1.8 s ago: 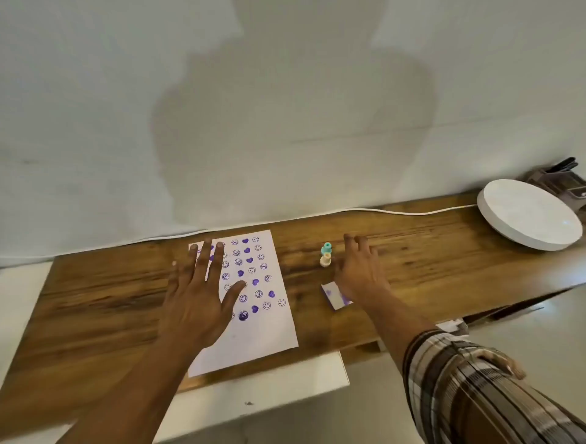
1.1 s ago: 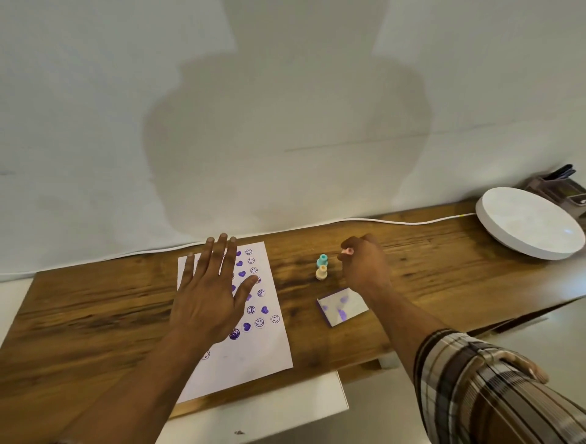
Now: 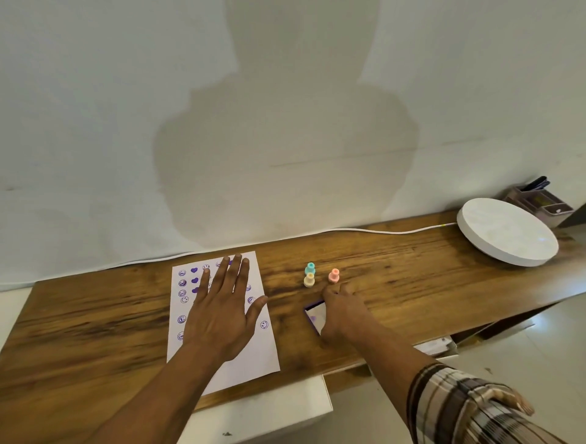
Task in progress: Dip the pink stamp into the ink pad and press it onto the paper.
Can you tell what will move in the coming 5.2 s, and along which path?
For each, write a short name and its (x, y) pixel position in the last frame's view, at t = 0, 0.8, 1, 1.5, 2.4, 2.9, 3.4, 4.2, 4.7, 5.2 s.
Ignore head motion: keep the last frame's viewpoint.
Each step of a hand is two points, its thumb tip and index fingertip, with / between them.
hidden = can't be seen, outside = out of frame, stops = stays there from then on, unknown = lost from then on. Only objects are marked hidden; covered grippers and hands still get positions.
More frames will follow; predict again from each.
pink stamp: (334, 275) (334, 275) (334, 275) (340, 272) (316, 270) (334, 312) (330, 313) (205, 359) (211, 354) (211, 352)
pink stamp cap: (333, 279) (333, 279) (333, 279) (336, 276) (304, 270) (235, 292) (216, 307) (173, 326) (173, 327) (173, 330)
white ink-stained pad lid: (320, 317) (373, 290) (375, 292) (380, 296) stops
purple ink pad: (314, 307) (332, 317) stops
left hand: (263, 295)/(242, 256) (247, 305)/(229, 271) (247, 307)/(238, 289) (260, 318)/(249, 294) (304, 272)/(302, 266) (239, 297)/(234, 291) (218, 314)/(213, 307) (177, 334)/(170, 323) stops
right hand: (320, 334)/(325, 298) (371, 304)/(386, 294) (348, 285)/(356, 260) (343, 276)/(341, 264) (315, 276)/(313, 265) (335, 314)/(329, 303) (335, 327)/(324, 304) (207, 357)/(201, 347) (218, 350)/(210, 342) (219, 350)/(208, 339)

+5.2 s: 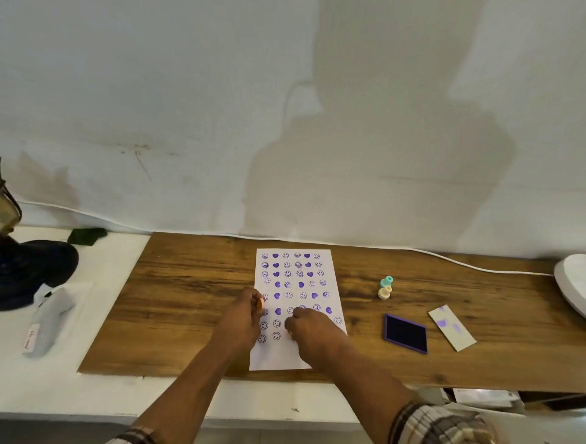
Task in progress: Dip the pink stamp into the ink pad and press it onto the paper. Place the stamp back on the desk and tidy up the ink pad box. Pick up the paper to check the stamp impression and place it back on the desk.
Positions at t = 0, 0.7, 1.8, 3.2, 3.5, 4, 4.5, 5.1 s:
pink stamp: (290, 332) (345, 262) (413, 282) (422, 297) stops
pink stamp cap: (261, 303) (326, 261) (406, 279) (420, 302) stops
white ink-stained pad lid: (452, 328) (452, 328) (452, 328) (448, 317) (405, 327) (403, 331) (402, 330) (407, 333)
purple ink pad: (405, 333) (405, 333) (405, 333) (409, 334) (392, 334) hidden hidden (407, 333)
left hand: (264, 309)/(260, 298) (326, 271)/(328, 259) (376, 299)/(368, 268) (397, 345)/(391, 307) (392, 346)/(386, 305) (387, 342)/(384, 307) (386, 335)/(383, 304) (276, 310)/(259, 304)
right hand: (298, 332)/(288, 320) (344, 266)/(345, 255) (412, 283)/(418, 276) (442, 331)/(456, 307) (408, 342)/(408, 310) (412, 344)/(400, 313) (406, 351)/(396, 312) (328, 335)/(337, 309)

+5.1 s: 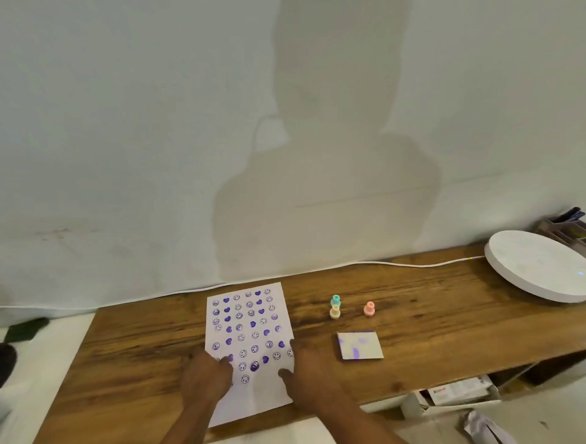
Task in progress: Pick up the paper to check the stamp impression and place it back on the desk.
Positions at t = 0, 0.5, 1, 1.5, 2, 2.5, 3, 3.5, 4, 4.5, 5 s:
stamped sheet of paper: (250, 348) (246, 347) (247, 345) (240, 361) (149, 392) (117, 424) (109, 385) (196, 338) (234, 336) (247, 347) (248, 350)
left hand: (228, 359)/(212, 356) (217, 362)/(213, 366) (214, 365)/(212, 354) (198, 374)/(183, 349) outside outside outside (115, 403)/(122, 380) (179, 372)/(181, 365) (206, 368)/(201, 366) (204, 377)/(203, 373)
right hand: (280, 372)/(288, 342) (278, 379)/(288, 355) (278, 370)/(290, 344) (299, 367)/(300, 368) (316, 371)/(308, 348) outside/(289, 376) (295, 423)/(298, 371) (286, 365)/(284, 361) (291, 347)/(292, 340) (291, 345)/(295, 343) (293, 356)/(299, 354)

